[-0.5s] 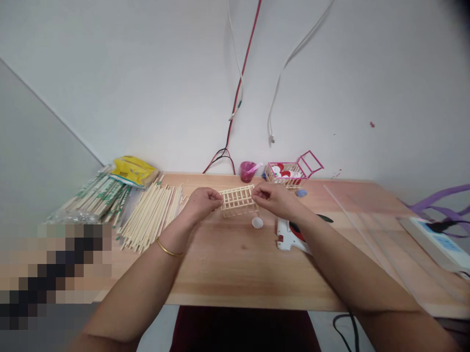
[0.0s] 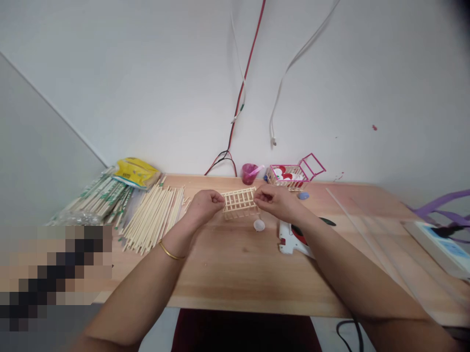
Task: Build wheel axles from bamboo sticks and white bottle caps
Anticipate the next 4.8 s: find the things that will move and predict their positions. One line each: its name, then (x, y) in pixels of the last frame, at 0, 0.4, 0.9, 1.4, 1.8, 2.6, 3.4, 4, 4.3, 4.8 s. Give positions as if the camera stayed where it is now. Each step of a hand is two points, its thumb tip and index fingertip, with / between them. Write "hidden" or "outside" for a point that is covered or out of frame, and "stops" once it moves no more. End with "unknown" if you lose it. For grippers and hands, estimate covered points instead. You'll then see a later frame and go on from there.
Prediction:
bamboo lattice basket frame: (240, 203) (240, 203) (240, 203) (246, 201) (246, 201) (241, 201) (235, 182) (248, 188) (245, 200) (243, 202)
left hand: (224, 206)/(224, 205) (222, 207)/(225, 207) (223, 203)/(222, 203) (252, 224)/(247, 190) (249, 224)/(246, 194) (233, 216)/(225, 181) (238, 198)/(217, 176) (236, 192)/(233, 186) (239, 193)/(242, 195) (241, 197)/(242, 197)
right hand: (259, 201)/(258, 203) (260, 201)/(258, 203) (261, 201)/(258, 201) (269, 190)/(263, 188) (272, 190)/(264, 186) (255, 211)/(249, 183) (243, 199)/(241, 189) (255, 201)/(248, 185) (254, 210)/(243, 192) (254, 214)/(241, 195)

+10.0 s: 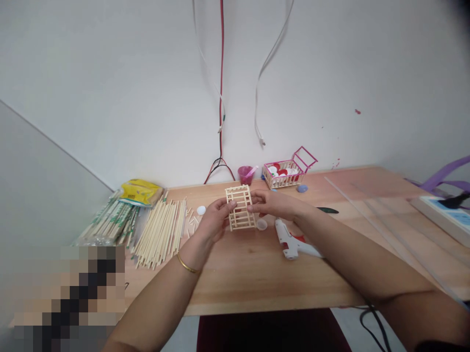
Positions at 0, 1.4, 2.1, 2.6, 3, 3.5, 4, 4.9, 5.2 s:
bamboo lattice basket frame: (241, 207) (238, 208) (237, 208) (238, 208) (238, 208) (238, 208) (238, 206) (237, 193) (237, 193)
left hand: (237, 203)/(239, 199) (233, 199)/(236, 190) (231, 204)/(238, 197) (232, 205)/(239, 200) (223, 197)/(224, 190) (195, 185)/(201, 196) (231, 199)/(230, 208) (191, 200)/(192, 199) (180, 211)/(178, 211)
right hand: (247, 211)/(239, 199) (250, 209)/(253, 213) (251, 206)/(243, 208) (252, 209)/(243, 209) (256, 199)/(249, 199) (257, 211)/(261, 215) (253, 216)/(247, 214) (260, 200)/(253, 189) (267, 195)/(260, 183)

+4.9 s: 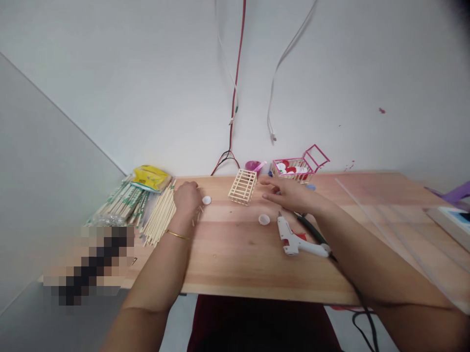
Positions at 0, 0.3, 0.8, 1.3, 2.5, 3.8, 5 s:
long bamboo stick: hidden hidden (188, 209) (207, 201) (248, 192) stops
left hand: (197, 189)/(198, 188) (186, 199)/(184, 198) (186, 192)/(181, 195) (212, 183)/(213, 187) (225, 180)/(228, 181) (221, 187)/(227, 186) (223, 186)/(227, 187)
right hand: (265, 195)/(259, 184) (273, 189)/(267, 178) (274, 189)/(268, 178) (271, 190)/(265, 181) (256, 196)/(256, 198) (259, 196)/(257, 196) (259, 197)/(258, 197)

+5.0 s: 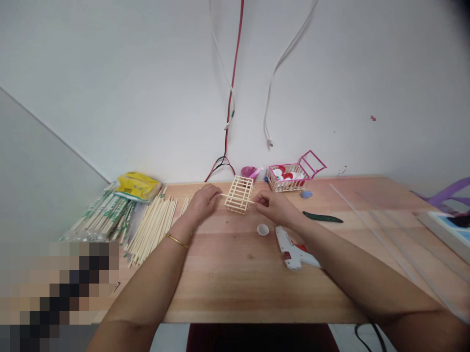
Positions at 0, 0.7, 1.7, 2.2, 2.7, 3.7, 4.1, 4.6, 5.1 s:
long bamboo stick: (245, 200) (245, 195) (267, 199) (247, 198) (246, 198) (248, 198) (249, 197) (241, 195) (275, 178)
left hand: (219, 195)/(223, 195) (218, 193)/(222, 193) (242, 205)/(244, 206) (222, 194)/(225, 193) (222, 196)/(226, 194) (226, 195)/(227, 193) (229, 197)/(228, 195) (216, 189)/(212, 189) (242, 208)/(245, 205)
right hand: (258, 206)/(256, 206) (263, 196)/(261, 195) (282, 190)/(275, 190) (261, 200)/(252, 197) (257, 201)/(252, 199) (255, 200)/(253, 201) (259, 199)/(253, 200) (263, 198)/(260, 203) (252, 198)/(254, 197)

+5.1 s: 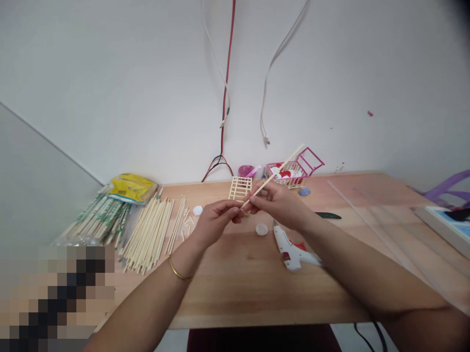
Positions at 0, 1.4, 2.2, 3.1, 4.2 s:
long bamboo stick: (272, 177) (249, 195) stops
left hand: (239, 209)/(242, 206) (226, 198)/(230, 195) stops
right hand: (249, 198)/(252, 197) (258, 197)/(250, 197) (260, 199)/(257, 201) (258, 197)/(256, 201) (261, 199)/(261, 201)

